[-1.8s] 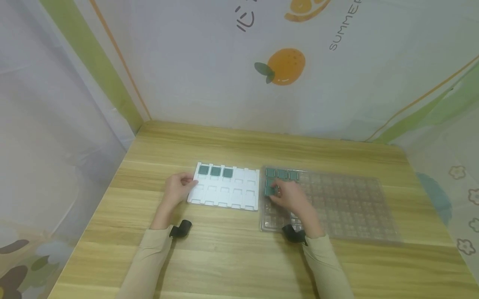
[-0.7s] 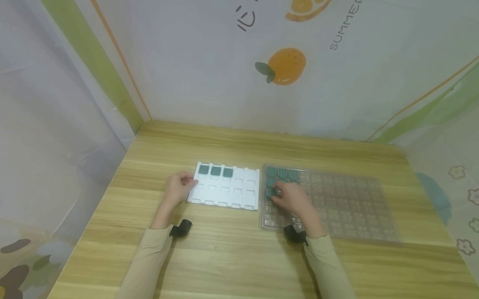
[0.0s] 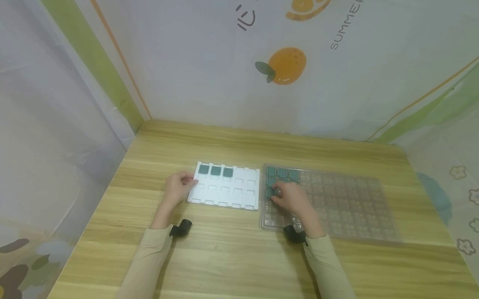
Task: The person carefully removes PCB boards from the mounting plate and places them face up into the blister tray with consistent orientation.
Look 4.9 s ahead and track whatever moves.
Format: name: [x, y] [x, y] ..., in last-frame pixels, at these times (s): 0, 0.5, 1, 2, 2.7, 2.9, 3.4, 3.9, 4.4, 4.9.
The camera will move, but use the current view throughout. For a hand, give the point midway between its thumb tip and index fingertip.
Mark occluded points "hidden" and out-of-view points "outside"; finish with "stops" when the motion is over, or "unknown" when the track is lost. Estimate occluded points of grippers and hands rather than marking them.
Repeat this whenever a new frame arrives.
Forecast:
right hand: [269, 194] [269, 193] [263, 188] [249, 183] [240, 179] [236, 177] [231, 173] [227, 173] stops

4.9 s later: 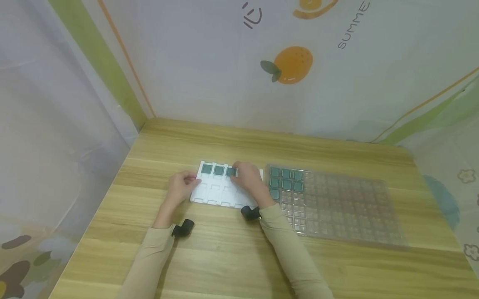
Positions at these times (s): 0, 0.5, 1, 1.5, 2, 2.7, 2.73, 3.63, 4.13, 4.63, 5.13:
small green square PCB: [231, 172] [231, 172] [234, 172] [243, 174] [249, 178] [261, 182] [262, 182] [284, 190] [287, 194] stops
right hand: [229, 172] [228, 172] [232, 173] [240, 175] [246, 179] [259, 184] [259, 184] [281, 192] [285, 197] [285, 197] [284, 193]

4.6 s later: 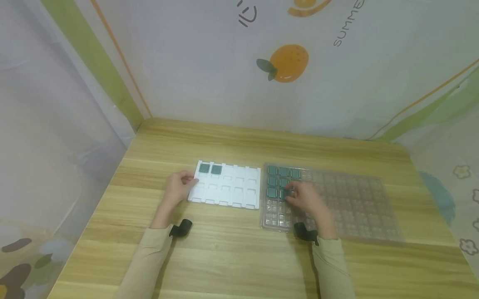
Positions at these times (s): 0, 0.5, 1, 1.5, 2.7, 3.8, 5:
right hand: [283, 195] [282, 191] [272, 187] [262, 182] [239, 172] [220, 169] [214, 170]

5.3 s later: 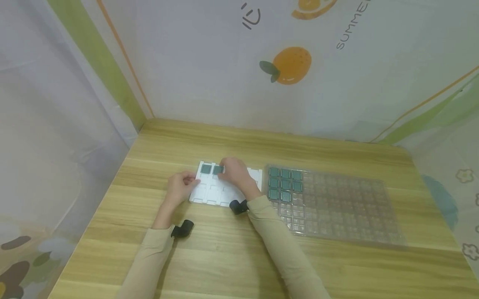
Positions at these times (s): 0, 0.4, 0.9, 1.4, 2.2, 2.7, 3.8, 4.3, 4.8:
small green square PCB: [219, 169] [220, 169] [224, 169] [231, 172] [242, 180] [253, 184] [290, 192] [298, 197] [299, 197]
right hand: [216, 170] [218, 169] [221, 171] [228, 174] [239, 182] [250, 185] [289, 194] [296, 198] [299, 198]

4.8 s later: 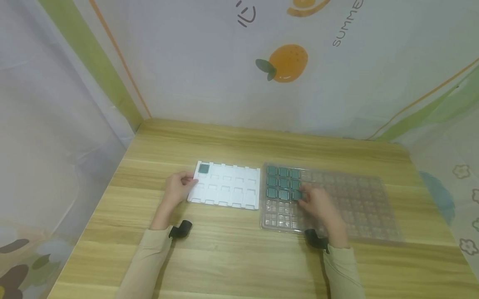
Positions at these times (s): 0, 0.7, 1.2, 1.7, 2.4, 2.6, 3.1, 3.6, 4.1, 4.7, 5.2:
right hand: [297, 197] [295, 195] [284, 187] [274, 184] [261, 181] [256, 180] [244, 178] [232, 175] [224, 174] [215, 170] [208, 168]

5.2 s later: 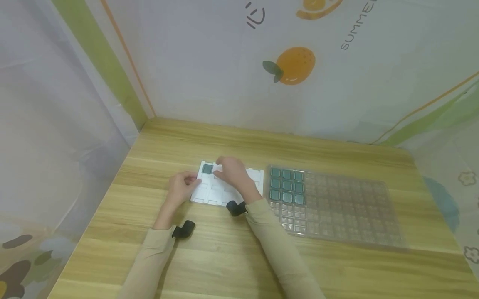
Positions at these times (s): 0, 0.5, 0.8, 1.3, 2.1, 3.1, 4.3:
small green square PCB: [207, 169] [207, 169] [208, 167] [208, 167] [209, 168] [216, 169] [232, 174]
right hand: [211, 168] [206, 169] [205, 171] [206, 173] [207, 171] [214, 170] [230, 176]

